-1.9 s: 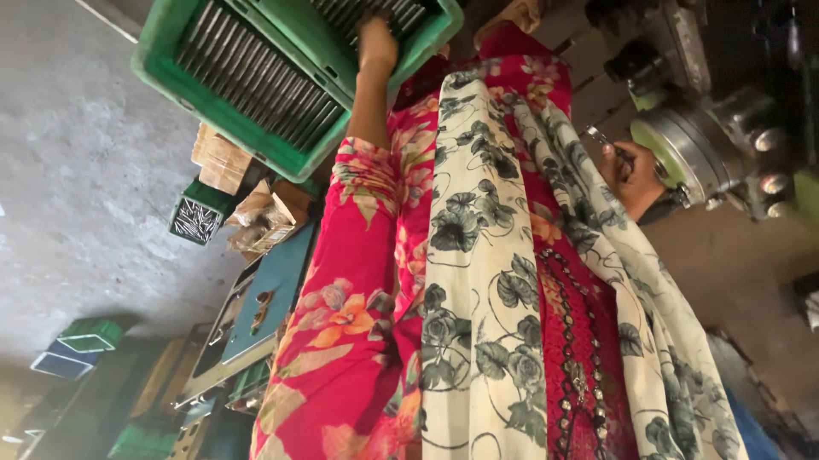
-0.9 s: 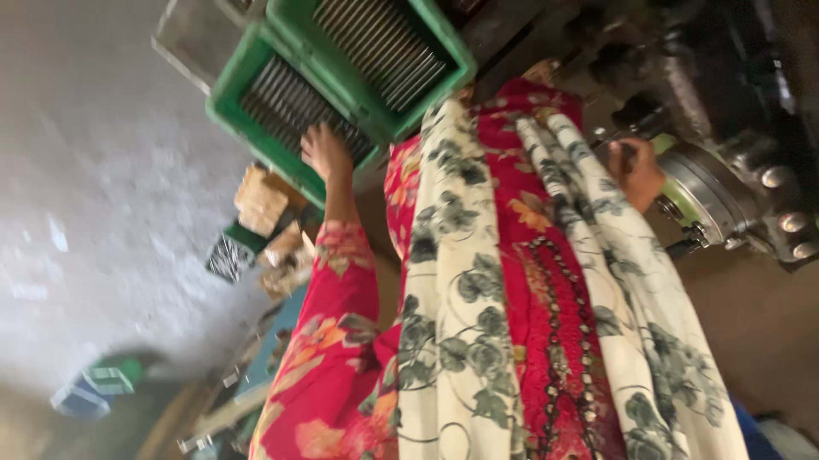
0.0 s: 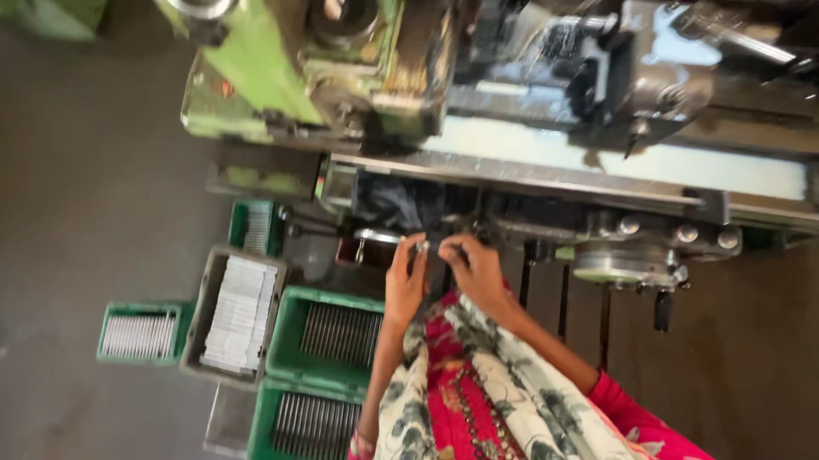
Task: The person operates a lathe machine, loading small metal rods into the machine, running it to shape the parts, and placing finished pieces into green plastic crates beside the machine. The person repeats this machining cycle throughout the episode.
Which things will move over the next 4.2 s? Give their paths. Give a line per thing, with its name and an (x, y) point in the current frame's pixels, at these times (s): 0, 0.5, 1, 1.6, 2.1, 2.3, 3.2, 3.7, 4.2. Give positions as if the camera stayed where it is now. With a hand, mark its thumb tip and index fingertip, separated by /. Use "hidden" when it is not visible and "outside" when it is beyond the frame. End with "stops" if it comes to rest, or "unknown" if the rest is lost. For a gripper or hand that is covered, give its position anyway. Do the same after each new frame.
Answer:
steel rod: (421, 256) (410, 262) (418, 262) (428, 263) (447, 306) (449, 289) (549, 157) (528, 65) (527, 64)
metal clamp ring: (424, 245) (412, 247) (445, 261) (430, 255) (444, 253) (457, 246) (576, 99) (498, 55) hidden
small black-handled wrench: (458, 252) (454, 255) (460, 266) (468, 260) (476, 254) (495, 246) (682, 135) hidden hidden
steel lever with black knob: (749, 45) (749, 45) (749, 45) (749, 45) (749, 45) (749, 45) (749, 45) (712, 70) hidden
left hand: (425, 254)/(422, 236) (409, 252)/(415, 247) (449, 268)/(447, 255) (444, 250)/(440, 251) (446, 251)/(449, 246) (474, 252)/(472, 246) (582, 95)/(556, 130) (530, 25)/(519, 24) (519, 23)/(515, 25)
right hand: (443, 249)/(445, 245) (442, 255)/(443, 247) (460, 255)/(461, 271) (475, 261)/(475, 258) (474, 261)/(467, 250) (504, 264)/(495, 253) (674, 118)/(685, 127) (730, 89)/(757, 89) unknown

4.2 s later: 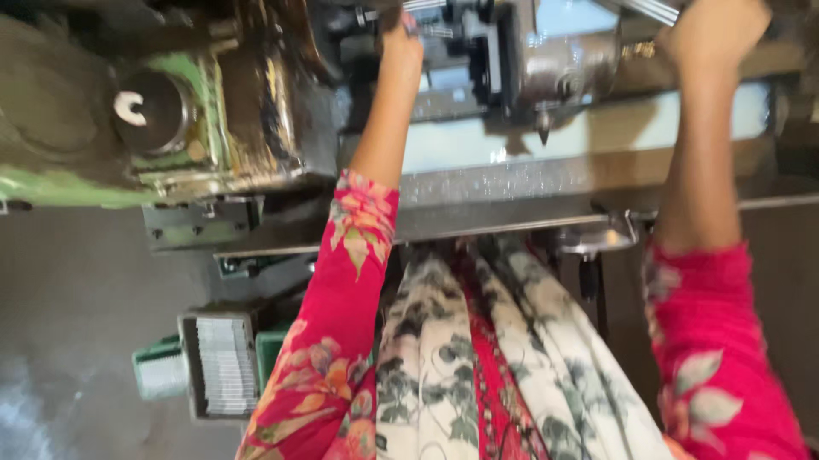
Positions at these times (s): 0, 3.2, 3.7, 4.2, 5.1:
steel rod: (425, 31) (420, 7) stops
steel rod: (416, 5) (402, 40) (400, 39) stops
metal clamp ring: (366, 15) hidden hidden hidden (355, 68)
steel lever with black knob: hidden (637, 9) (637, 11) (636, 13) (653, 1)
left hand: outside (363, 4)/outside unknown

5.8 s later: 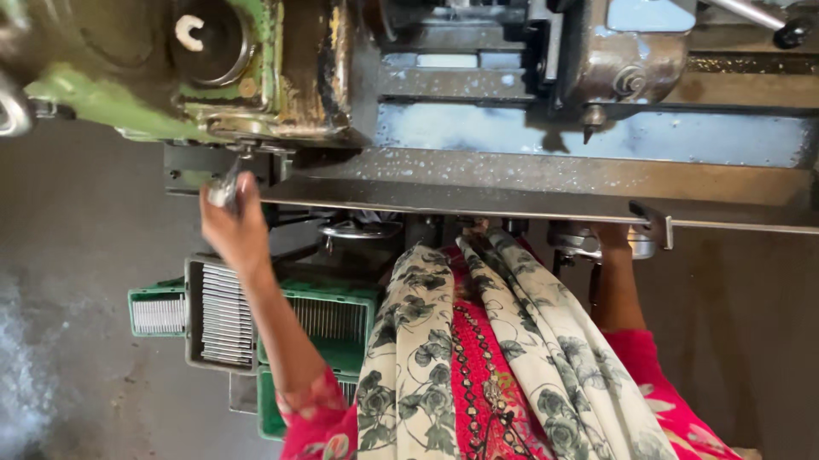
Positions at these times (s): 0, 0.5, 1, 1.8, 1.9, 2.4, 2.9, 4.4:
steel rod: (228, 185) (318, 229) (369, 234) (400, 272) (402, 280) (337, 311) (354, 324) hidden
metal clamp ring: (220, 194) (315, 229) (369, 234) (400, 242) (393, 243) (532, 263) (529, 264) (410, 225)
small black-handled wrench: hidden (430, 234) (418, 232) (423, 240) (448, 245) (558, 268) (554, 265) (446, 227)
left hand: (253, 177)/(232, 176) (335, 212)/(329, 228) (390, 210)/(378, 236) (400, 225)/(404, 237) (405, 240)/(405, 246) (339, 309)/(329, 298) (362, 323)/(349, 303) (393, 242)/(388, 229)
right hand: (578, 185)/(582, 176) (418, 235)/(414, 240) (415, 211)/(405, 225) (410, 235)/(416, 232) (415, 243)/(416, 240) (546, 267)/(554, 265) (544, 265)/(552, 262) (430, 227)/(436, 225)

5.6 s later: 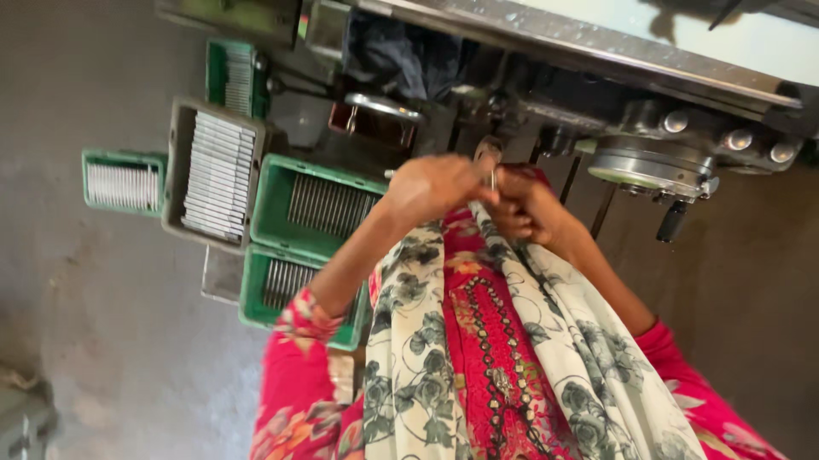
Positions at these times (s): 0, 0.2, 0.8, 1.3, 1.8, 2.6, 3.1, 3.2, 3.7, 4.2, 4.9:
steel rod: (435, 179) (448, 195) (439, 177) (473, 151) (531, 105) outside outside outside outside outside outside
metal clamp ring: (491, 179) (495, 216) (441, 130) (485, 118) (542, 29) outside outside outside outside hidden hidden
small black-handled wrench: (509, 195) (513, 222) (482, 145) (522, 139) (617, 43) outside outside hidden hidden hidden hidden
left hand: (494, 201)/(491, 160) (492, 231)/(500, 192) (456, 127)/(456, 136) (504, 125)/(494, 124) (570, 44)/(554, 69) outside outside outside outside outside outside
right hand: (501, 174)/(498, 200) (495, 206)/(503, 223) (476, 151)/(482, 136) (526, 157)/(524, 132) (621, 52)/(649, 44) outside outside outside outside outside outside

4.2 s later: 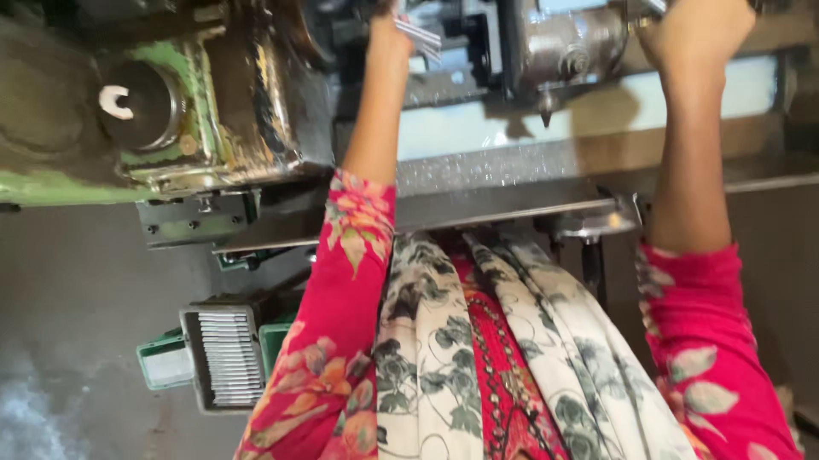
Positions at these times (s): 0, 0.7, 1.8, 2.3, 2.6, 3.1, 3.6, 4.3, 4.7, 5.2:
steel rod: outside (391, 27) hidden hidden (388, 37) (348, 72) (237, 317) (323, 291) (303, 327) (315, 313)
steel rod: (415, 33) outside stops
metal clamp ring: (353, 5) (348, 24) hidden hidden (345, 54) (312, 32) (234, 316) (318, 300) (331, 348) (310, 323)
small black-handled wrench: hidden hidden hidden hidden hidden hidden hidden (373, 262) (389, 281) (356, 286)
steel lever with black knob: (657, 5) outside hidden hidden hidden outside stops

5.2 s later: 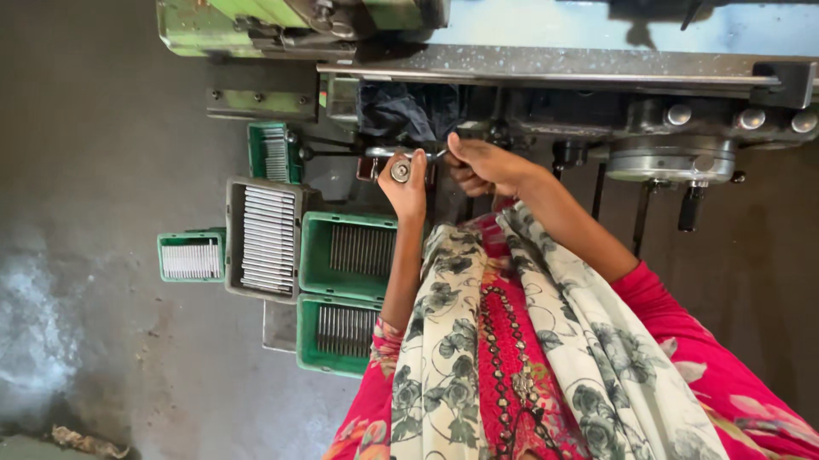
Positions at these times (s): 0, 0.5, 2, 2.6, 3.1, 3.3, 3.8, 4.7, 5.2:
steel rod: (401, 170) (404, 186) (391, 261) hidden hidden hidden hidden hidden hidden
steel rod: hidden hidden hidden hidden (346, 337) (362, 236) (463, 187) (489, 173) (466, 160)
metal clamp ring: (401, 170) (435, 200) (608, 210) (588, 179) (536, 189) (504, 173) (472, 142) (525, 174) (460, 110)
small black-handled wrench: (448, 153) (469, 184) (640, 211) (623, 175) (569, 191) (532, 177) (499, 151) (546, 181) (549, 114)
left hand: (420, 150)/(417, 169) (443, 176)/(430, 197) (400, 257)/(392, 238) (365, 330)/(353, 317) (345, 313)/(331, 310) (363, 233)/(358, 225) (464, 138)/(470, 133) (546, 185)/(539, 166) (481, 102)/(477, 116)
right hand: (451, 136)/(463, 164) (457, 167)/(459, 186) (630, 212)/(637, 208) (612, 178)/(614, 175) (557, 187)/(563, 181) (516, 178)/(522, 169) (487, 146)/(495, 136) (536, 169)/(542, 186) (541, 112)/(540, 110)

